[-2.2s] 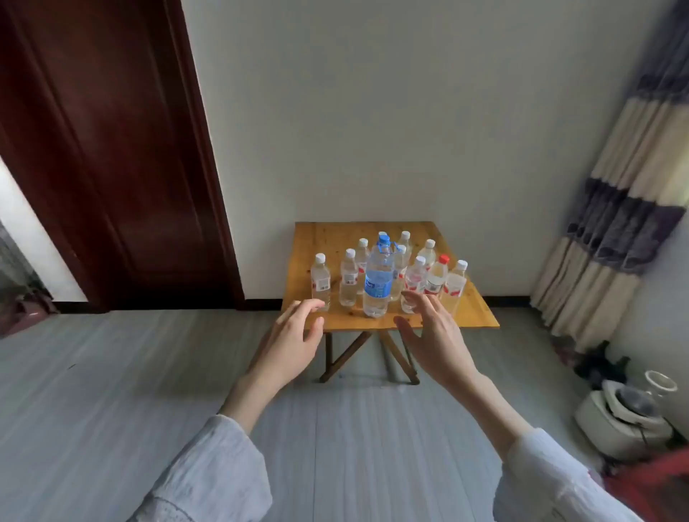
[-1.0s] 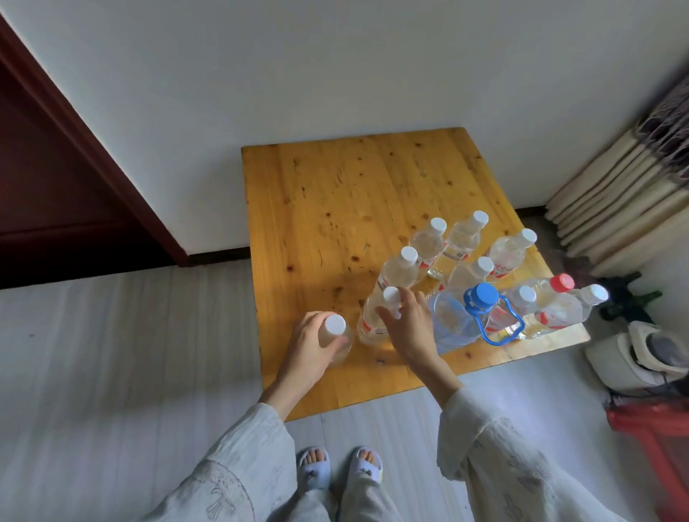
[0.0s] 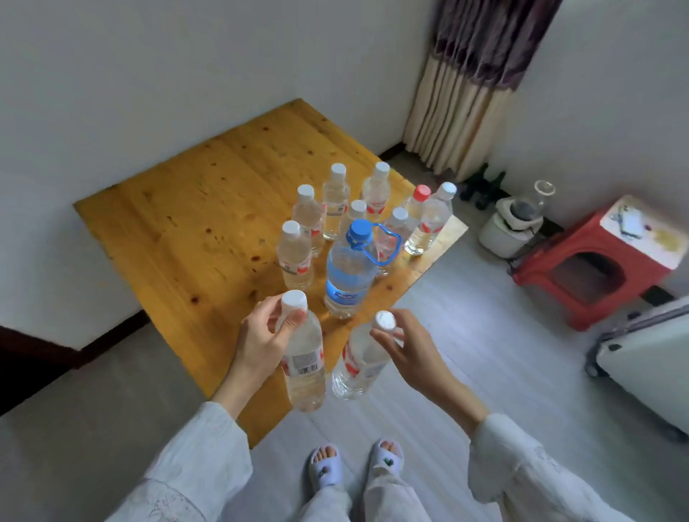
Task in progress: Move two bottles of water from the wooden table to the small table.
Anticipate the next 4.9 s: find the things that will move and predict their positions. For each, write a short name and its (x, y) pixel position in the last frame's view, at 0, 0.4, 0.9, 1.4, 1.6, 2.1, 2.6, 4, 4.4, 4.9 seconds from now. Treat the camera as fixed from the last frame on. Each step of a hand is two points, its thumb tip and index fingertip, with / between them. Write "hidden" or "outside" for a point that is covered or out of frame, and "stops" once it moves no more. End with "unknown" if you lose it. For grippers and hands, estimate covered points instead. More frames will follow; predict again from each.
small clear water bottle with white cap: (301, 353) (532, 436) outside hidden hidden hidden hidden hidden hidden hidden
small clear water bottle with white cap: (362, 357) (608, 459) outside hidden hidden hidden hidden hidden hidden hidden
left hand: (305, 310)/(304, 300) (595, 398)/(588, 383) outside unknown
right hand: (370, 329)/(375, 320) (681, 467)/outside unknown

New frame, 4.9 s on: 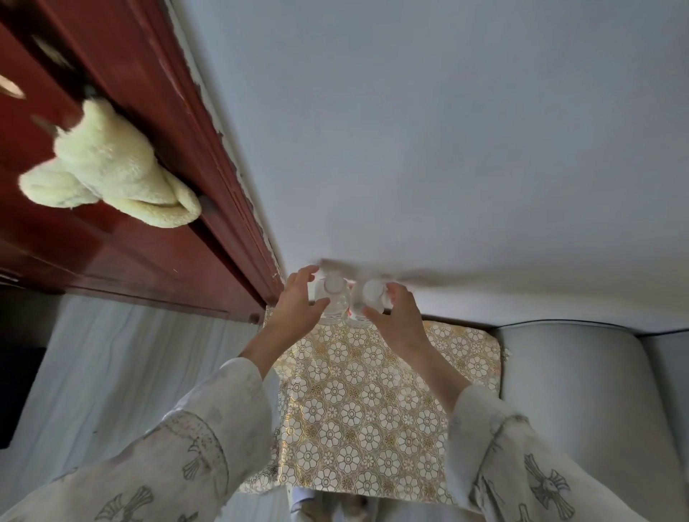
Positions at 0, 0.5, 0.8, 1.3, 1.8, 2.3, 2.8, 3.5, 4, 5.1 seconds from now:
left hand: (328, 297)/(317, 265) outside/(83, 509) unknown
right hand: (358, 303)/(381, 281) (270, 502)/(268, 436) unknown

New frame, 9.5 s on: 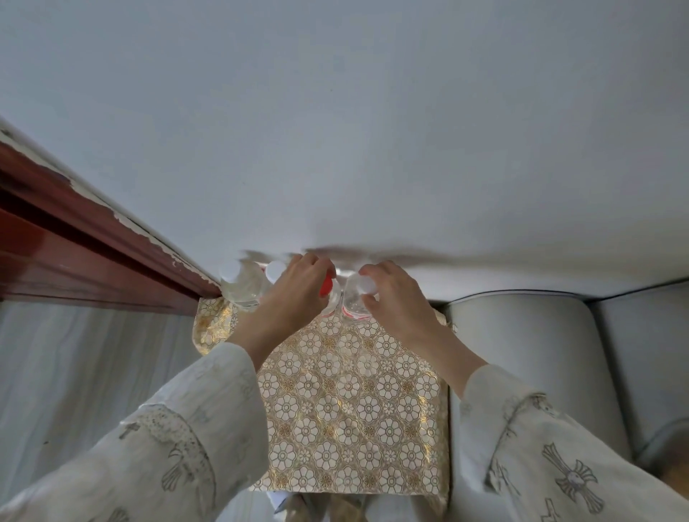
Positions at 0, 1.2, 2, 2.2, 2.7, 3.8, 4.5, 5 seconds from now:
left hand: (325, 289)/(331, 270) outside unknown
right hand: (367, 291)/(359, 267) outside unknown

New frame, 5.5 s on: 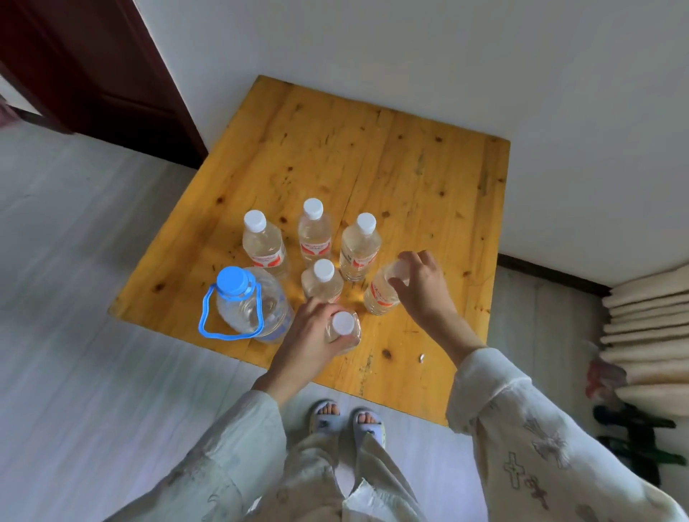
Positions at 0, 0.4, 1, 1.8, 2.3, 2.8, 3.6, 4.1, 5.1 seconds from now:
small clear water bottle with white cap: (342, 330) (336, 347) outside hidden hidden hidden hidden hidden hidden
small clear water bottle with white cap: (385, 287) (380, 301) outside hidden hidden hidden hidden hidden hidden
left hand: (357, 337)/(345, 308) (350, 356)/(333, 333) outside unknown
right hand: (394, 279)/(401, 254) (393, 301)/(385, 276) outside unknown

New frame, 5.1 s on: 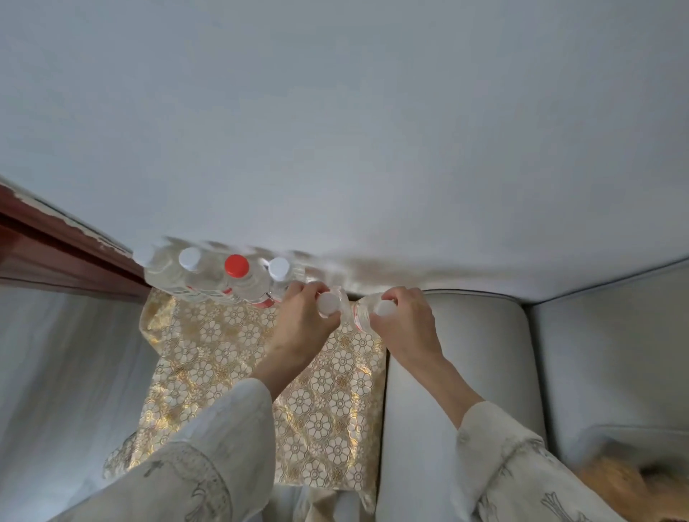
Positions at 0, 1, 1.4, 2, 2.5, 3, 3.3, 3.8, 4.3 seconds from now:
small clear water bottle with white cap: (332, 309) (322, 292) (322, 292) hidden hidden hidden hidden hidden hidden
small clear water bottle with white cap: (371, 314) (365, 302) (365, 302) hidden hidden hidden hidden hidden hidden
left hand: (336, 313)/(327, 292) (309, 300)/(303, 273) (298, 465)/(336, 419) unknown
right hand: (374, 314)/(380, 297) (370, 300)/(395, 278) outside/(450, 521) unknown

